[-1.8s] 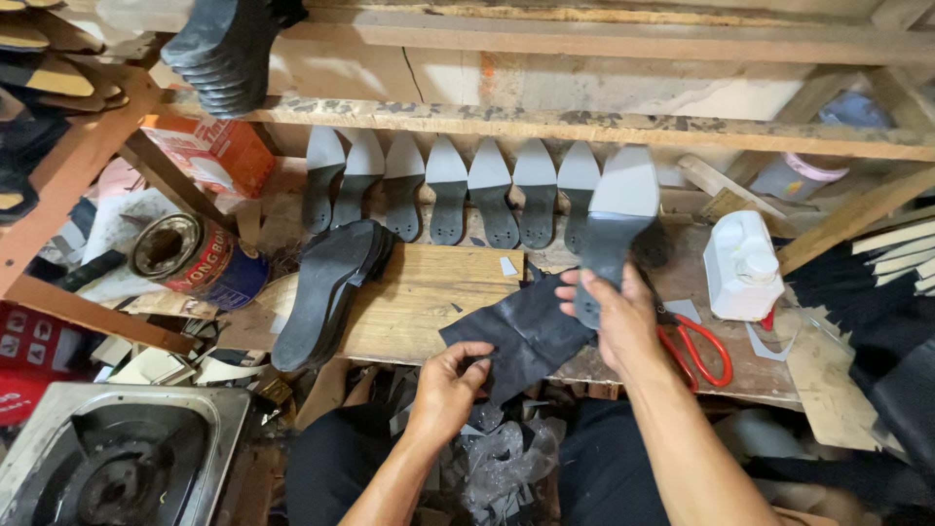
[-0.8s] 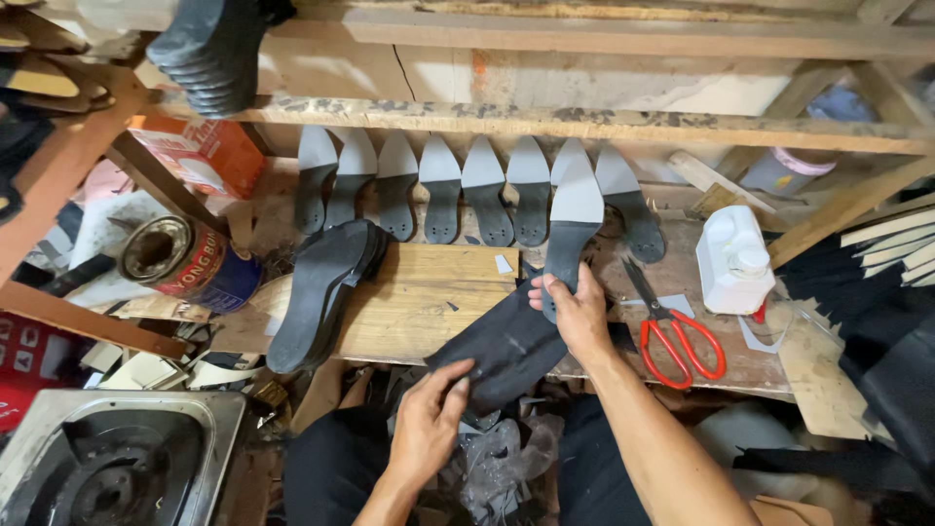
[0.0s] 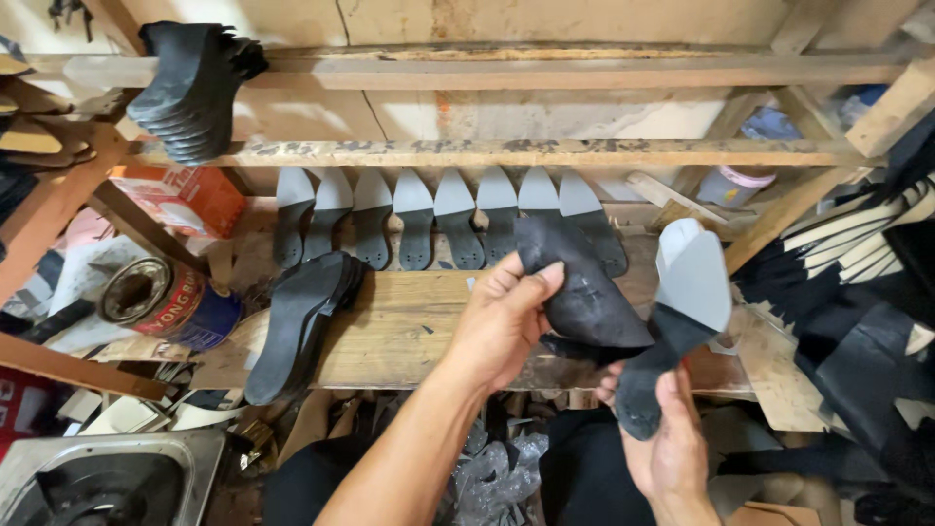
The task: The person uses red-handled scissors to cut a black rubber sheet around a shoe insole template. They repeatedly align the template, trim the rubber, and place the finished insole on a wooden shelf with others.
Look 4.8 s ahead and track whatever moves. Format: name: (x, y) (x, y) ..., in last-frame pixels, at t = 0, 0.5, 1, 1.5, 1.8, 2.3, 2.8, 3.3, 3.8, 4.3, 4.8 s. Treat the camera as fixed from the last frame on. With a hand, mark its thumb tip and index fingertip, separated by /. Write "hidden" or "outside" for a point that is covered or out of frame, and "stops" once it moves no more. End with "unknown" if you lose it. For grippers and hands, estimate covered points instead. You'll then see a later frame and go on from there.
black and grey insole template: (676, 321) (524, 391) (465, 388) (453, 385) (452, 386) (446, 386) (445, 384) (447, 386) (441, 391) (442, 411) (432, 379)
black rubber sheet: (581, 292) (498, 338) (481, 333) (474, 328) (471, 329) (469, 332) (468, 332) (467, 335) (467, 337) (480, 353) (477, 323)
left hand: (554, 276)/(565, 266) (437, 347)/(446, 338) (400, 338)/(421, 336) (392, 337)/(416, 334) (392, 338)/(416, 334) (388, 342)/(412, 338) (387, 341)/(412, 335) (389, 340)/(416, 338) (425, 368)/(432, 354) (430, 384)/(433, 365) (421, 347)/(424, 336)
right hand: (670, 376)/(646, 350) (510, 454)/(527, 417) (454, 440)/(489, 402) (441, 437)/(484, 402) (439, 436)/(477, 403) (436, 436)/(467, 402) (436, 433)/(471, 395) (437, 434)/(469, 400) (439, 438)/(477, 400) (493, 378)/(495, 366) (570, 342)/(581, 334)

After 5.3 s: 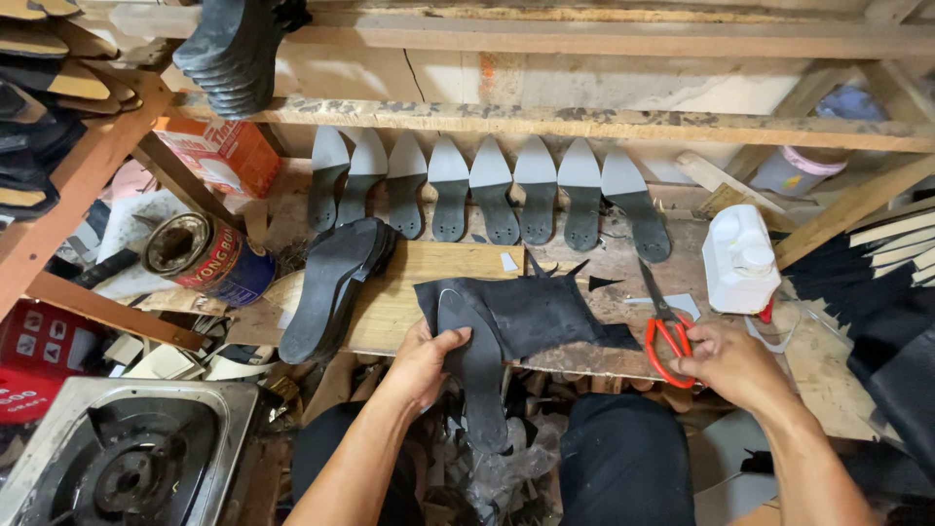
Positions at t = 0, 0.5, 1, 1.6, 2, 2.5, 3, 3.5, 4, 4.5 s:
black and grey insole template: (478, 365) (479, 359) (486, 372) (482, 376) (478, 373) (477, 372) (471, 370) (472, 369) (464, 369) (454, 365)
red-handled scissors: (665, 321) (554, 444) (536, 422) (535, 419) (531, 413) (531, 413) (531, 415) (521, 393) (512, 381) (506, 370)
left hand: (464, 332)/(468, 313) (464, 328)/(467, 309) (471, 341)/(474, 322) (469, 341)/(472, 324) (465, 339)/(469, 320) (463, 338)/(466, 319) (456, 337)/(459, 321) (459, 337)/(463, 315) (456, 336)/(462, 316) (445, 332)/(450, 311)
right hand: (680, 364)/(689, 340) (558, 468)/(547, 468) (546, 434)/(525, 451) (552, 426)/(524, 450) (547, 418)/(519, 446) (548, 419)/(519, 445) (547, 422)/(525, 454) (533, 397)/(510, 425) (522, 384)/(501, 408) (505, 381)/(499, 402)

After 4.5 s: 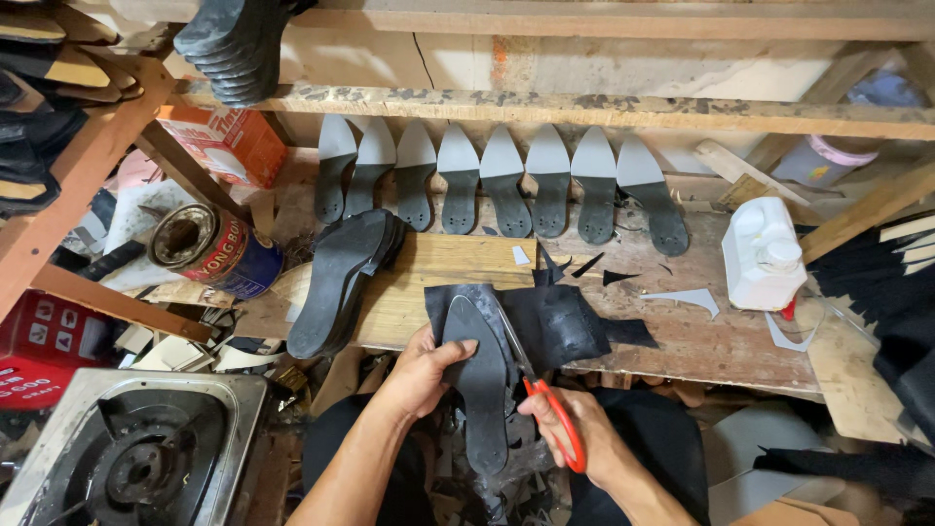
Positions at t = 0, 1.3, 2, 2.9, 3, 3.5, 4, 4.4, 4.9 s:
black and grey insole template: (481, 380) (445, 382) (450, 395) (461, 413) (460, 414) (461, 422) (453, 419) (447, 423) (429, 422)
black rubber sheet: (544, 324) (524, 330) (522, 337) (532, 341) (532, 341) (535, 337) (533, 336) (534, 334) (528, 340)
red-handled scissors: (533, 383) (507, 381) (510, 419) (524, 416) (524, 417) (530, 409) (537, 412) (542, 416) (556, 438)
left hand: (470, 345)/(475, 321) (437, 345)/(440, 315) (447, 357)/(449, 328) (468, 378)/(475, 346) (467, 379)/(474, 348) (476, 390)/(486, 358) (468, 387)/(480, 359) (470, 391)/(481, 372) (451, 394)/(459, 371)
right hand: (536, 398)/(526, 417) (546, 372)/(491, 425) (511, 433)/(498, 435) (524, 431)/(509, 437) (527, 436)/(512, 440) (533, 429)/(520, 437) (538, 430)/(526, 442) (545, 430)/(527, 439) (560, 454)/(553, 473)

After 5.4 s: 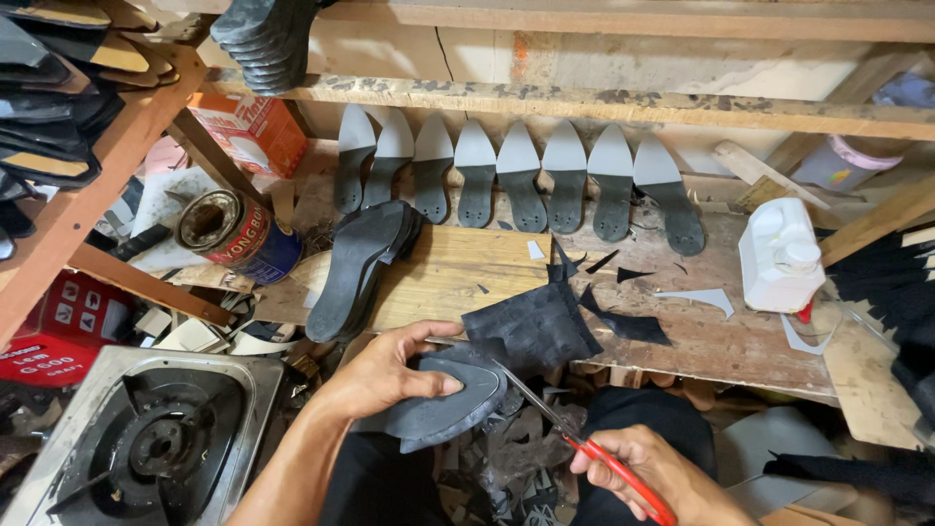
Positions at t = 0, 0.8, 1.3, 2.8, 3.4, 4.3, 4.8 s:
black and grey insole template: (431, 399) (437, 445) (445, 469) (458, 463) (458, 474) (425, 396) (486, 368)
red-handled scissors: (579, 441) (593, 466) (584, 469) (581, 470) (579, 475) (624, 357) (633, 300)
left hand: (452, 393)/(462, 333) (460, 443)/(488, 354) (471, 476)/(504, 372) (484, 473)/(515, 372) (484, 488)/(514, 374) (444, 358)/(445, 337) (473, 337)/(482, 327)
right hand: (590, 463)/(583, 474) (618, 462)/(598, 500) (595, 501)/(581, 498) (632, 452)/(586, 486) (631, 460)/(577, 500) (621, 389)/(636, 391) (625, 323)/(638, 302)

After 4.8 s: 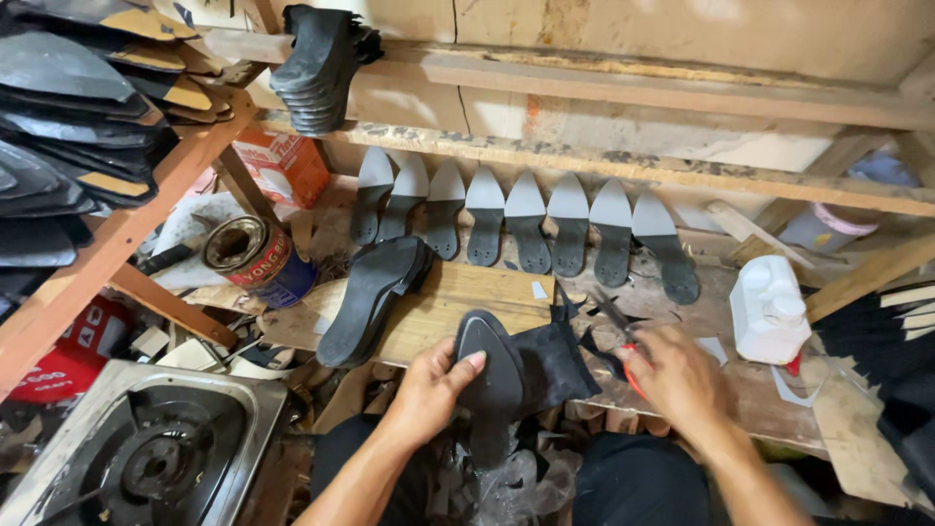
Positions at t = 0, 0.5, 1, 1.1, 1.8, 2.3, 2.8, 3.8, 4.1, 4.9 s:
black and grey insole template: (491, 387) (537, 407) (537, 407) (538, 420) (504, 421) (510, 399) (510, 407) hidden hidden hidden
black rubber sheet: (555, 365) (555, 365) (555, 365) (555, 365) (555, 365) (555, 365) (555, 365) (537, 319) (552, 293) (551, 298)
stack of black insoles: (371, 298) (371, 298) (371, 298) (371, 298) (371, 298) (371, 298) (371, 298) (396, 265) (409, 254) (410, 261)
left hand: (481, 357)/(489, 349) (532, 367)/(534, 374) (543, 408)/(537, 365) (535, 411)/(535, 374) (507, 413)/(513, 388) (500, 371)/(511, 376) (496, 389)/(500, 396) (390, 257)/(377, 226) (421, 270)/(408, 227) (426, 249)/(417, 257)
right hand: (621, 355)/(633, 337) (547, 360)/(547, 372) (558, 356)/(545, 344) (549, 387)/(531, 355) (542, 346)/(559, 299) (522, 374)/(550, 332) (526, 393)/(526, 355) (590, 301)/(593, 288) (589, 291)/(592, 280) (584, 292)/(586, 284)

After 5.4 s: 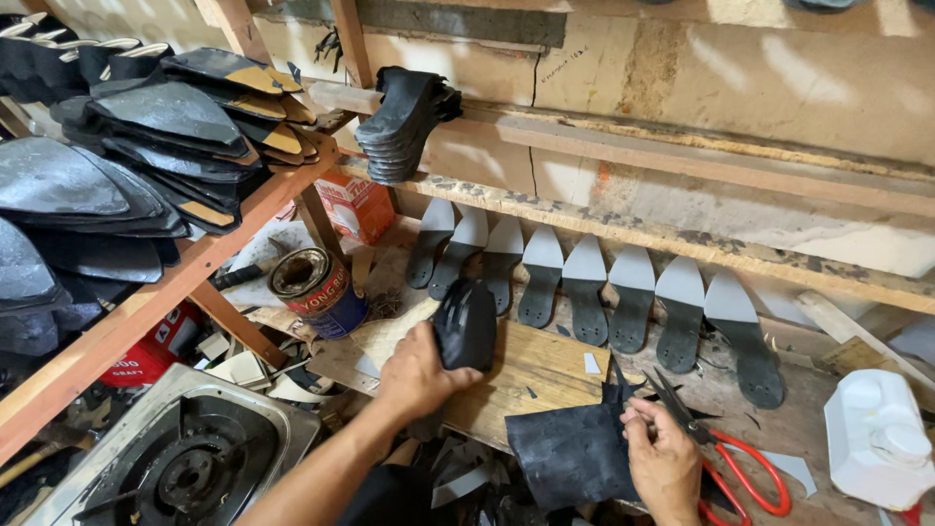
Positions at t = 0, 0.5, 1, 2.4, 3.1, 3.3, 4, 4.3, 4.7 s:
black rubber sheet: (573, 453) (587, 482) (587, 450) (610, 470) (603, 480) (611, 487) (648, 498) (618, 517) (567, 472)
stack of black insoles: (456, 348) (459, 359) (493, 135) (462, 151) stops
left hand: (475, 378)/(426, 342) (484, 406)/(442, 368) (550, 109)/(536, 128) (537, 460)/(528, 449) (522, 496)/(508, 487) (532, 495)/(518, 487) outside/(576, 508) (577, 525)/(569, 517) (527, 432)/(532, 403)
right hand: (630, 412)/(633, 402) (647, 437)/(649, 423) (649, 407)/(650, 394) (672, 433)/(675, 423) (666, 441)/(669, 432) (672, 450)/(673, 440) (746, 458)/(732, 447) (691, 473)/(691, 463) (626, 467)/(632, 455)

